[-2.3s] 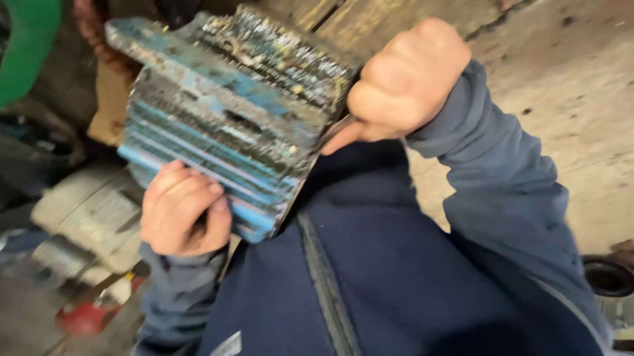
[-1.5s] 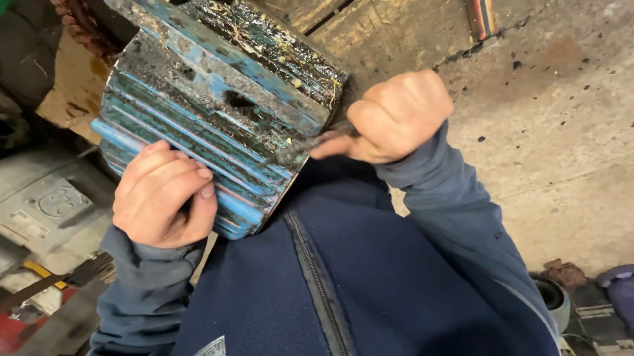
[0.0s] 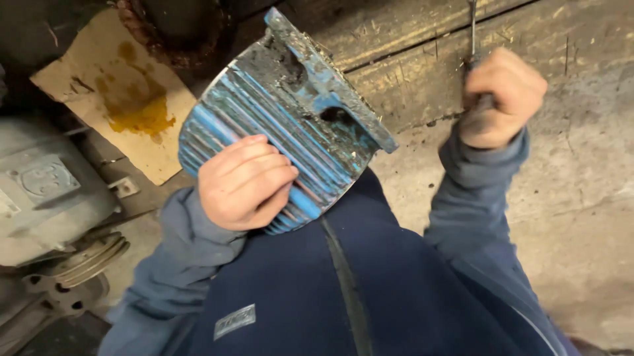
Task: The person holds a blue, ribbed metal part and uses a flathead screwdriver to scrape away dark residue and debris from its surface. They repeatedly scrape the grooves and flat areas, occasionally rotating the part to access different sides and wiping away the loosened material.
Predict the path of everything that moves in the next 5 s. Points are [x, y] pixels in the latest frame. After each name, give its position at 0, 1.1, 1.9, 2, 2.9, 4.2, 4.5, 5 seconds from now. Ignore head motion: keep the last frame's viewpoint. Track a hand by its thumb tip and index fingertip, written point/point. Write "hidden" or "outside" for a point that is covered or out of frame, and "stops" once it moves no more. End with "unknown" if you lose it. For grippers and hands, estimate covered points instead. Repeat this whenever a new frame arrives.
blue ribbed metal motor housing: [282, 127] hidden [247, 133] [244, 129] [210, 107] [226, 113] [232, 117] [238, 116]
black-handled scraping knife: [481, 109] [444, 151] [438, 207] [412, 202] [352, 103] [342, 115] [339, 117] [338, 140]
right hand: [485, 122]/[468, 92] [452, 154]/[440, 164] [437, 218]/[447, 208] [414, 214]/[422, 205] [354, 124]/[367, 121] [347, 134]/[365, 138] [344, 131]/[361, 129] [348, 151]/[350, 155]

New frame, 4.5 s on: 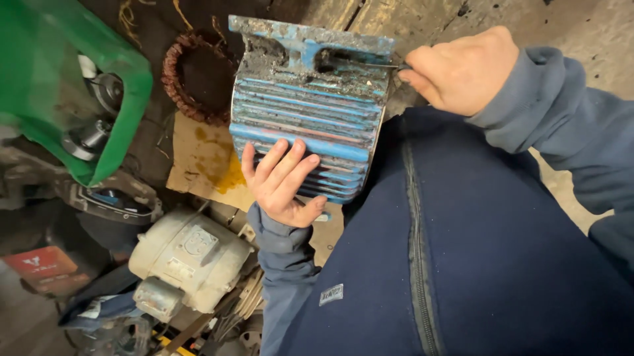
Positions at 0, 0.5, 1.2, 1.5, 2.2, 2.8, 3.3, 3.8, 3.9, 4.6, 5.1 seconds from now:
blue ribbed metal motor housing: [309, 109] [313, 109] [320, 103] [318, 109] [300, 114] [282, 120] [275, 134] [268, 133] [267, 133] [265, 133] [276, 127]
black-handled scraping knife: [394, 66] [402, 87] [399, 87] [428, 94] [399, 81] [448, 96] [411, 82] [299, 110] [301, 105] [308, 82] [294, 96]
left hand: [328, 193]/[313, 154] [320, 186]/[309, 157] [317, 189]/[313, 167] [316, 188]/[313, 167] [306, 175]/[305, 160] [292, 178]/[291, 161] [290, 179]/[286, 162] [288, 177]/[284, 161] [287, 177]/[283, 162] [289, 177]/[283, 159] [296, 178]/[289, 160]
right hand: [405, 76]/[420, 66] [416, 91]/[420, 96] [414, 97]/[408, 91] [456, 110]/[463, 94] [445, 117]/[417, 90] [451, 131]/[422, 98] [424, 115]/[410, 89] [306, 108]/[281, 105] [295, 93]/[274, 87] [342, 91]/[313, 68] [327, 97]/[295, 86]

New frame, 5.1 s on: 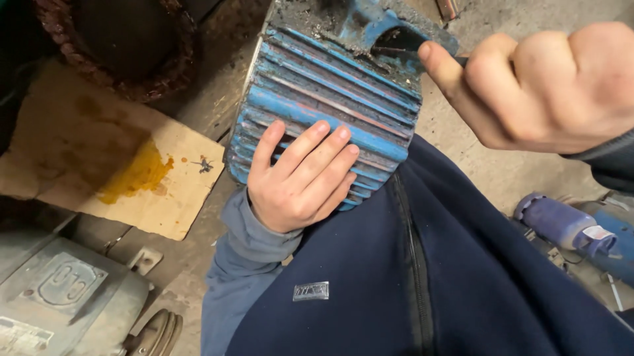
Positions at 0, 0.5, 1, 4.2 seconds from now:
black-handled scraping knife: [411, 54] [447, 70] [477, 83] [450, 54]
left hand: [347, 170]/[349, 144] [342, 171]/[344, 150] [333, 169]/[338, 151] unknown
right hand: [466, 61]/[433, 38] [474, 43]/[443, 16] [494, 108]/[484, 77] [490, 70]/[471, 49]

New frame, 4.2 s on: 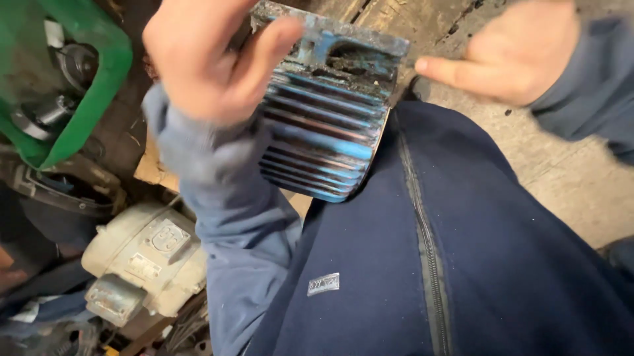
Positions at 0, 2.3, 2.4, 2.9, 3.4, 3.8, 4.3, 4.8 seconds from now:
blue ribbed metal motor housing: hidden hidden [327, 140] [316, 128] [290, 107] [288, 108] [278, 108] [290, 109]
black-handled scraping knife: [408, 64] [442, 124] [447, 110] [434, 106] [389, 78] [380, 71] [505, 11] [483, 28]
right hand: [455, 76]/[428, 58] [452, 128]/[449, 130] [462, 115]/[456, 114] [469, 119]/[455, 104] [435, 125]/[394, 92] [425, 98]/[395, 77] [527, 11]/[517, 23] [487, 33]/[478, 41]

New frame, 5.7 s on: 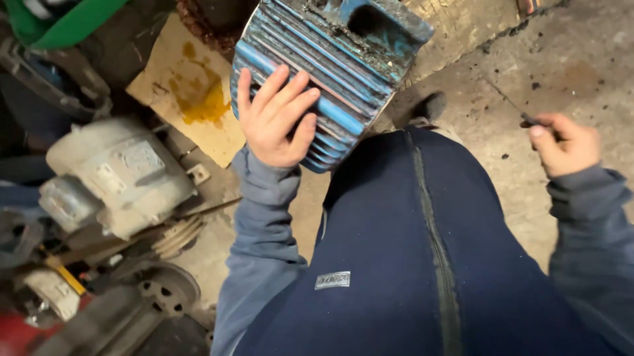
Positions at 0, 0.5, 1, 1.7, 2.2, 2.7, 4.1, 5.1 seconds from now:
blue ribbed metal motor housing: [325, 74] [304, 66] [310, 63] [316, 57] [303, 52] [301, 53] [306, 60] [312, 61]
black-handled scraping knife: [523, 116] [441, 95] [420, 92] [397, 95] [364, 45] [351, 54] [350, 63] [395, 105]
left hand: [313, 112]/[313, 90] [303, 129]/[302, 97] [300, 129]/[301, 103] [294, 127]/[299, 104] [288, 126]/[291, 103] [286, 127]/[291, 107] [285, 129]/[290, 115] [285, 128]/[291, 115]
right hand: [530, 130]/[535, 126] [461, 118]/[460, 91] [440, 118]/[434, 89] [418, 125]/[414, 84] [407, 93]/[370, 46] [398, 94]/[361, 56] [396, 98]/[354, 62] [444, 155]/[412, 109]

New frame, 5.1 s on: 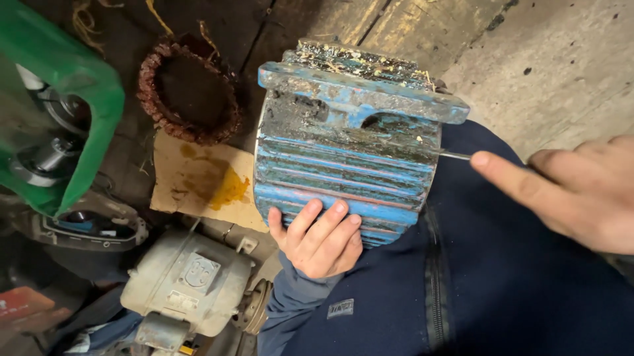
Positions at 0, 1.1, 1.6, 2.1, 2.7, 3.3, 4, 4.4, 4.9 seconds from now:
black-handled scraping knife: [458, 155] [406, 142] [414, 155] [407, 162] [415, 174] [411, 172] [427, 172] [409, 175] [404, 168]
left hand: [354, 228]/[356, 216] [358, 227]/[358, 216] [360, 233]/[356, 223] [359, 236]/[357, 228] [359, 242]/[357, 234] [357, 240]/[357, 232] [353, 238]/[356, 226] [354, 242]/[353, 229] [356, 243]/[353, 227]
right hand: [539, 197]/[487, 165] [473, 168]/[413, 148] [452, 170]/[415, 145] [445, 169]/[457, 189] [440, 186]/[413, 175] [435, 184]/[400, 162] [451, 197]/[411, 165] [433, 189]/[400, 162] [436, 183]/[400, 157]

